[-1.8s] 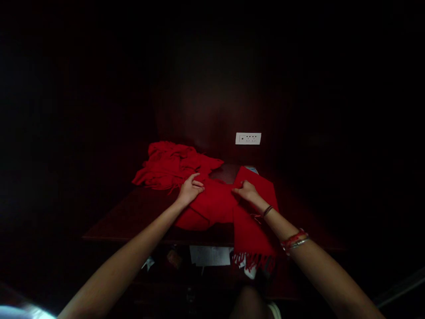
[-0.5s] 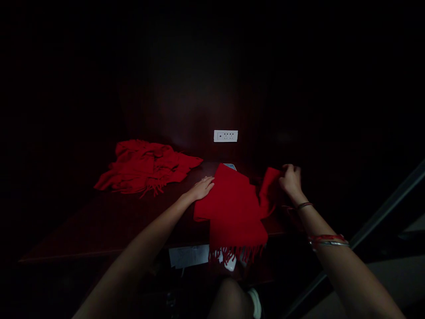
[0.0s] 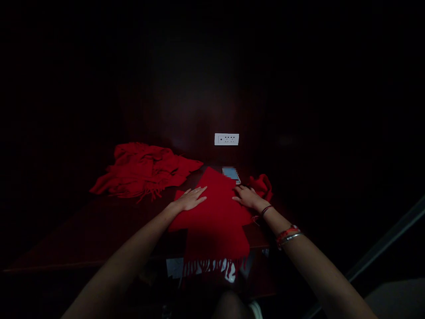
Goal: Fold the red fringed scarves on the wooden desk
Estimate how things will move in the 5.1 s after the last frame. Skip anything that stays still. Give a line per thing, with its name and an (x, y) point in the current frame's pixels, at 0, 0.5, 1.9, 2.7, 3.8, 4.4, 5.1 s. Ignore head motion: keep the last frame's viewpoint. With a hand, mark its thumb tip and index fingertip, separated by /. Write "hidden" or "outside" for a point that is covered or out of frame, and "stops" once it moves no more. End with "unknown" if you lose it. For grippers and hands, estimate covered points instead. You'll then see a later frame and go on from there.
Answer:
red fringed scarf: (218, 214) (217, 210) (215, 214) (219, 213) (225, 213) stops
left hand: (206, 198)/(207, 188) (193, 189)/(196, 182) (192, 189)/(193, 183) (199, 194)/(201, 185) (206, 205)/(210, 195) (203, 201)/(208, 193) (198, 199)/(200, 189)
right hand: (233, 198)/(233, 190) (264, 184)/(264, 187) (218, 191)/(219, 184) (230, 186)/(230, 188) (229, 187)/(230, 185) (230, 220)/(231, 210) (257, 198)/(261, 191)

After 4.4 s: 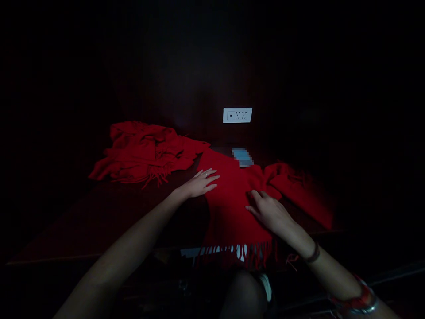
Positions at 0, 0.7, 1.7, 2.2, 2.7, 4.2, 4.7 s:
red fringed scarf: (240, 197) (239, 195) (219, 195) (206, 195) (197, 204) (205, 197) (203, 187)
left hand: (215, 186)/(220, 177) (209, 184)/(210, 173) (196, 192)/(198, 176) (159, 186)/(171, 166) (158, 190)/(171, 178) (222, 188)/(215, 176) (184, 194)/(185, 184)
right hand: (248, 206)/(247, 196) (275, 182)/(279, 174) (233, 183)/(237, 174) (199, 179)/(202, 171) unknown

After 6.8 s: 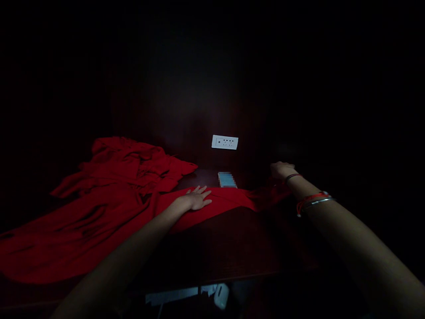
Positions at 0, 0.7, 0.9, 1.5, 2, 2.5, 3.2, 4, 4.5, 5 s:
red fringed scarf: hidden (165, 212) (168, 210) (178, 218) (179, 208) (187, 214) (205, 220) (208, 224) (201, 224) (206, 213)
left hand: (209, 204)/(207, 194) (207, 217)/(210, 200) (210, 216)/(212, 198) (208, 194)/(208, 186) (207, 224)/(202, 213) (207, 220)/(211, 199) (218, 165)/(218, 163) (224, 176)/(226, 172) (197, 209)/(200, 199) (204, 190)/(207, 185)

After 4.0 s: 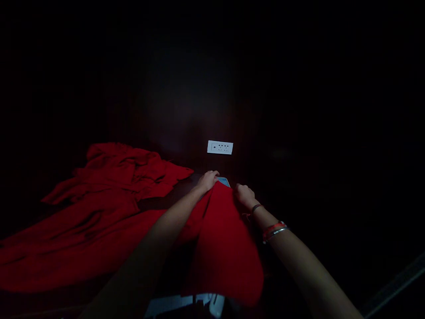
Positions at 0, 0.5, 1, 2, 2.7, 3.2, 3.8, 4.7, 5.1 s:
red fringed scarf: (203, 229) (196, 228) (200, 218) (197, 226) stops
left hand: (218, 180)/(220, 177) (192, 214)/(195, 204) (199, 194)/(202, 190) (206, 199)/(211, 192) (198, 210)/(200, 203) (211, 213)/(213, 206) (212, 222)/(211, 200) (219, 201)/(221, 194) unknown
right hand: (237, 193)/(236, 191) (216, 219)/(213, 208) (218, 211)/(211, 207) (215, 211)/(217, 201) (211, 212)/(216, 201) (219, 205)/(219, 198) unknown

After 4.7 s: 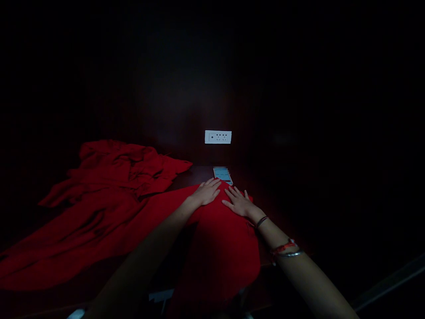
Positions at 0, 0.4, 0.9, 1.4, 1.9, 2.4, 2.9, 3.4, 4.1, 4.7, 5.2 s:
red fringed scarf: (198, 217) (198, 217) (198, 217) (198, 217) (198, 217) (183, 211) (157, 217) (183, 224) (203, 229) (214, 226) (216, 220)
right hand: (222, 200)/(225, 189) (227, 196)/(234, 187) (235, 198)/(241, 189) unknown

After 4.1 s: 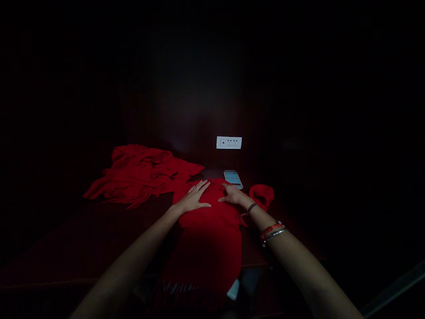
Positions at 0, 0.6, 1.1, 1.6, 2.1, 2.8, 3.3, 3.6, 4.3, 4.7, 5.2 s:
red fringed scarf: (216, 226) (226, 225) (227, 220) (228, 223) (227, 221) (225, 221) (224, 221) stops
left hand: (210, 203)/(209, 183) (213, 209)/(216, 192) (211, 221)/(214, 194) (211, 213)/(214, 200) (205, 194)/(205, 187) (202, 199)/(203, 192) (198, 196)/(197, 188) (191, 199)/(193, 190) (186, 197)/(188, 187) (191, 200)/(189, 193) (199, 199)/(199, 191)
right hand: (220, 201)/(219, 188) (276, 200)/(274, 197) (249, 189)/(248, 189) (234, 197)/(235, 190) (220, 193)/(220, 185) (234, 196)/(228, 192) (217, 197)/(215, 188) (218, 188)/(215, 188) (220, 188)/(212, 184) (211, 196)/(213, 191) (227, 194)/(224, 188)

